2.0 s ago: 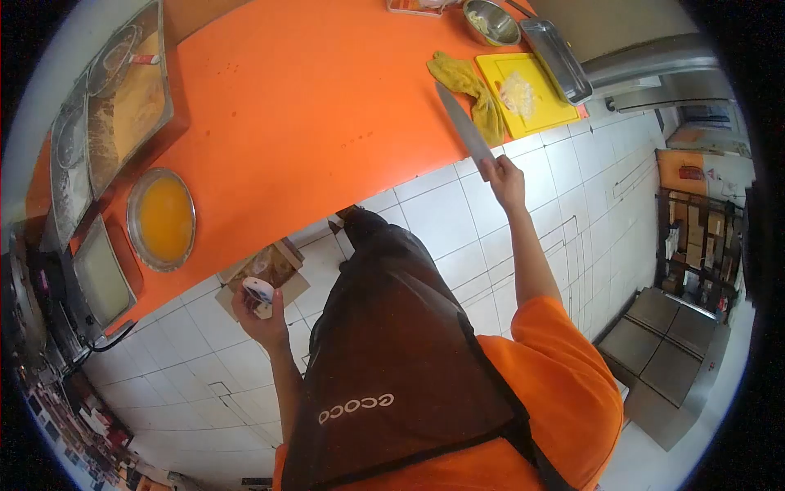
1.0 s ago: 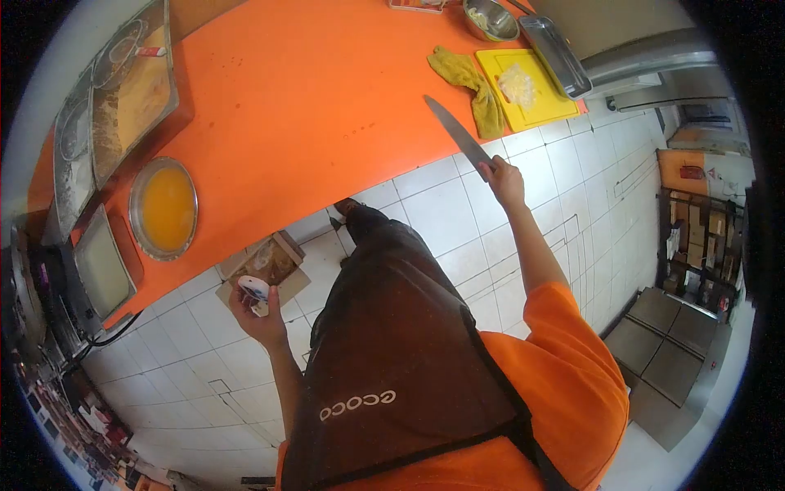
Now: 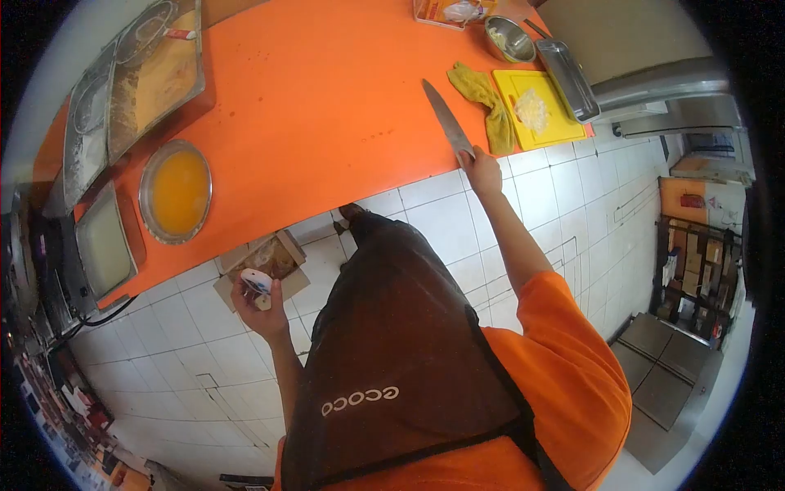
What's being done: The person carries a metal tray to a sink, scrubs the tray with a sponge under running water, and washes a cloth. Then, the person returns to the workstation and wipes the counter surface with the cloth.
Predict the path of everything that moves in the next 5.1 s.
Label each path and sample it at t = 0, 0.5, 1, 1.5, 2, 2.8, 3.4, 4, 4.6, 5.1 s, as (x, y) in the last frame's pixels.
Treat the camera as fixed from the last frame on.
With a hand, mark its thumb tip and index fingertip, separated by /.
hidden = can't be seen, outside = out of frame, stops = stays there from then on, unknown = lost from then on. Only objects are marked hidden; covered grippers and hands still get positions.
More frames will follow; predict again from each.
large kitchen knife with yellow handle: (455, 133) (417, 119) (380, 130) (384, 144) (455, 137) (420, 78) (384, 81) (343, 53) (372, 12) outside
small white digital timer: (256, 285) (256, 290) (261, 301) (282, 325) (288, 326) (281, 321) (286, 321) (293, 324) (290, 315) (297, 327)
left hand: (276, 282)/(241, 275) (273, 287)/(241, 280) (277, 298)/(249, 297) (293, 317)/(275, 319) (300, 320)/(284, 321) (293, 315)/(275, 319) (298, 313)/(282, 316) (302, 314)/(288, 322) (302, 306)/(283, 314) (307, 318)/(288, 326)
right hand: (462, 153)/(473, 159) (422, 142)/(435, 145) (397, 151)/(410, 151) (407, 162)/(420, 160) (464, 159)/(476, 165) (424, 98)/(436, 102) (403, 91)/(416, 93) (362, 59)/(370, 57) (378, 21)/(392, 23) outside

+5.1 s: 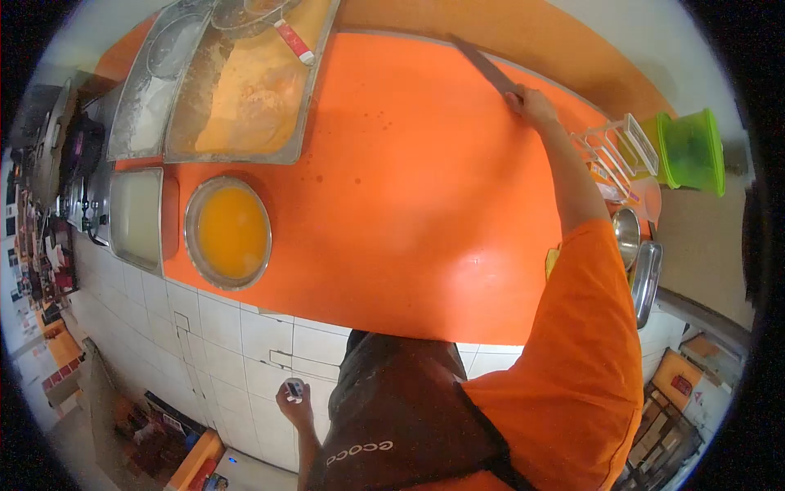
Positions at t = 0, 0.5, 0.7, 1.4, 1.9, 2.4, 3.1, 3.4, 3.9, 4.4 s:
large kitchen knife with yellow handle: (495, 76) (441, 69) (394, 87) (409, 115) (399, 106) (376, 155) (366, 188) (374, 187) (384, 185) (363, 222)
right hand: (509, 94)/(519, 96) (457, 81)/(467, 78) (414, 95)/(426, 91) (425, 138)/(441, 138) (406, 130)/(423, 133) (385, 179)/(402, 179) (381, 217)/(400, 217) (384, 215)/(404, 214) (390, 210)/(406, 210) (383, 241)/(403, 235)

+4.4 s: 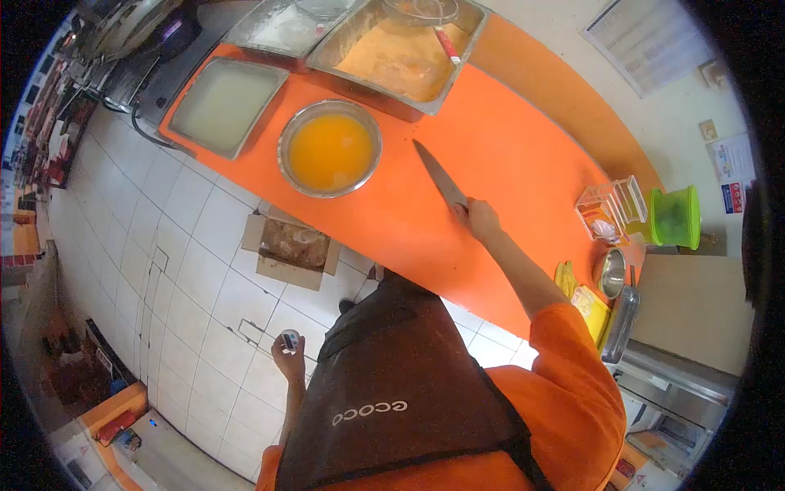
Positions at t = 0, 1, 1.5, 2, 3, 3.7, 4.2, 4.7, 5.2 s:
large kitchen knife with yellow handle: (446, 185) (452, 182) (460, 178) (449, 182) (448, 166) (457, 169) (460, 156) (466, 151) (495, 132)
right hand: (459, 203)/(470, 206) (467, 200)/(478, 202) (473, 197)/(481, 198) (467, 197)/(477, 199) (465, 187)/(474, 187) (472, 180)/(480, 181) (474, 173)/(483, 176) (483, 161)/(492, 164) (499, 148)/(506, 154)

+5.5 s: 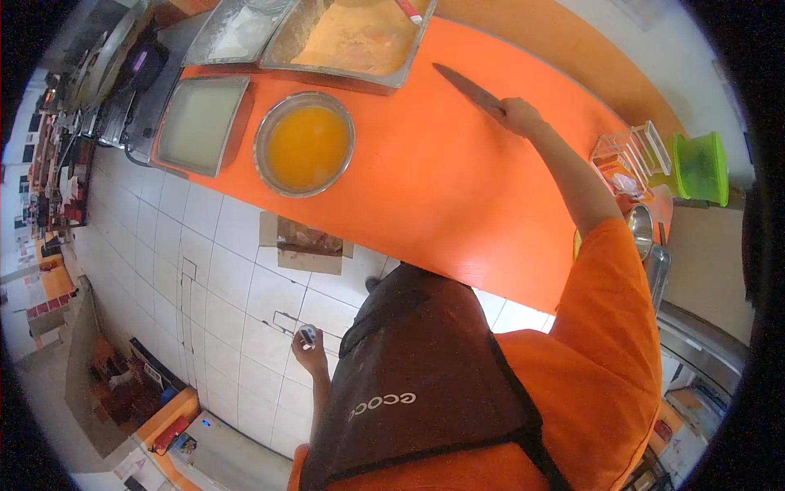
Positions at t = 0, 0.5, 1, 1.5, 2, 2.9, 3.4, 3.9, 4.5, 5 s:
large kitchen knife with yellow handle: (477, 93) (467, 123) (467, 155) (475, 155) (559, 246) (577, 292) (598, 349) (590, 297) (581, 293) (569, 311)
small white digital timer: (308, 336) (307, 333) (299, 310) (330, 293) (436, 243) (438, 234) stops
yellow cleaning cloth: (587, 247) (587, 247) (587, 247) (587, 247) (587, 247) (581, 276) (580, 280) (585, 276) (580, 267) (577, 264)
left hand: (319, 331)/(302, 332) (320, 328)/(300, 327) (314, 312)/(289, 303) (345, 305)/(324, 287) (446, 259)/(441, 229) (581, 282)/(585, 265) (582, 278)/(588, 263) (579, 309)/(585, 294) (577, 304)/(578, 286) (577, 297)/(576, 282)
right hand: (501, 111)/(504, 111) (490, 144)/(492, 143) (488, 172)/(495, 171) (486, 183)/(491, 181) (567, 286)/(567, 281) (573, 329)/(579, 322) (590, 374)/(590, 374) (586, 328)/(586, 324) (579, 322)/(577, 315) (567, 338)/(563, 339)

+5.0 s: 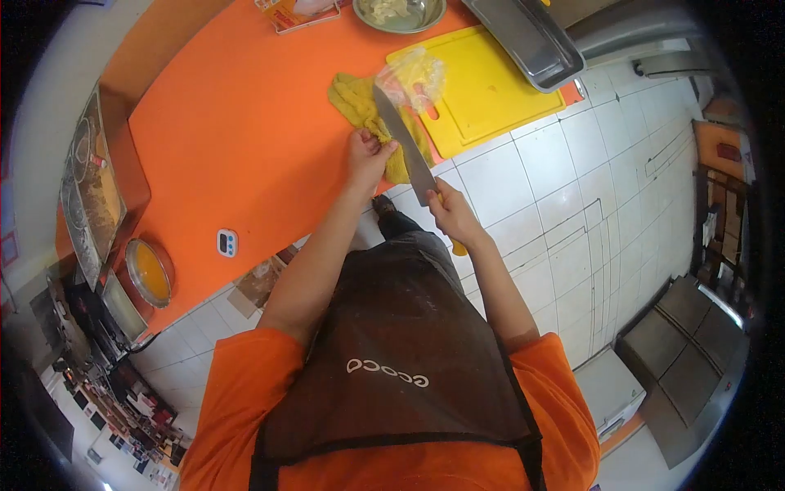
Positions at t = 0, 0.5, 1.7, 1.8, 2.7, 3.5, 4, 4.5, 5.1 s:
large kitchen knife with yellow handle: (413, 160) (456, 220) (485, 76) stops
small white digital timer: (227, 243) (227, 243) (227, 243) (227, 243) (227, 248) (204, 305) (208, 364) (235, 372) (237, 371)
yellow cleaning cloth: (368, 113) (381, 119) (348, 141) (342, 150) (285, 102) (146, 140) (209, 317) (159, 205) (155, 195)
left hand: (394, 142)/(375, 132) (389, 134)/(373, 128) (334, 192)/(316, 177) (329, 193)/(312, 176) (231, 251)/(209, 239) (184, 307)/(201, 293) (190, 377)/(197, 355) (220, 383)/(225, 365) (222, 381)/(229, 364)
right hand: (430, 194)/(433, 197) (474, 248)/(472, 256) (365, 143)/(367, 142) (357, 133)/(357, 137) (256, 129)/(264, 99) (150, 156)/(137, 153) (206, 312)/(201, 311) (164, 220)/(155, 218) (155, 212)/(153, 213)

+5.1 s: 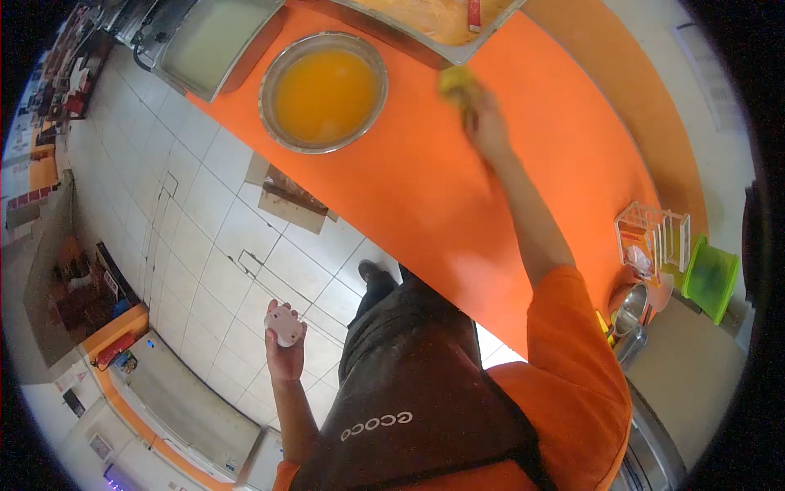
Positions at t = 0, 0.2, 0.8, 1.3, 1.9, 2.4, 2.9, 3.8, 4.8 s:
small white digital timer: (283, 325) (292, 314) (301, 304) (317, 254) (279, 267) (284, 267) (266, 294) (252, 308) (258, 334)
yellow cleaning cloth: (457, 88) (429, 150) (544, 27) (521, 29) (604, 85) (575, 53) (631, 130) (596, 144) (572, 216)
left hand: (267, 332)/(273, 301) (275, 319)/(281, 291) (282, 306)/(287, 285) (293, 249)/(308, 233) (260, 262)/(265, 247) (265, 261)/(271, 246) (246, 289)/(255, 277) (235, 305)/(243, 288) (239, 332)/(247, 319)
right hand: (455, 112)/(445, 102) (458, 145)/(451, 133) (543, 36)/(540, 26) (530, 48)/(525, 34) (597, 90)/(599, 78) (573, 58)/(574, 52) (623, 127)/(624, 123) (585, 158)/(583, 145) (554, 235)/(561, 220)

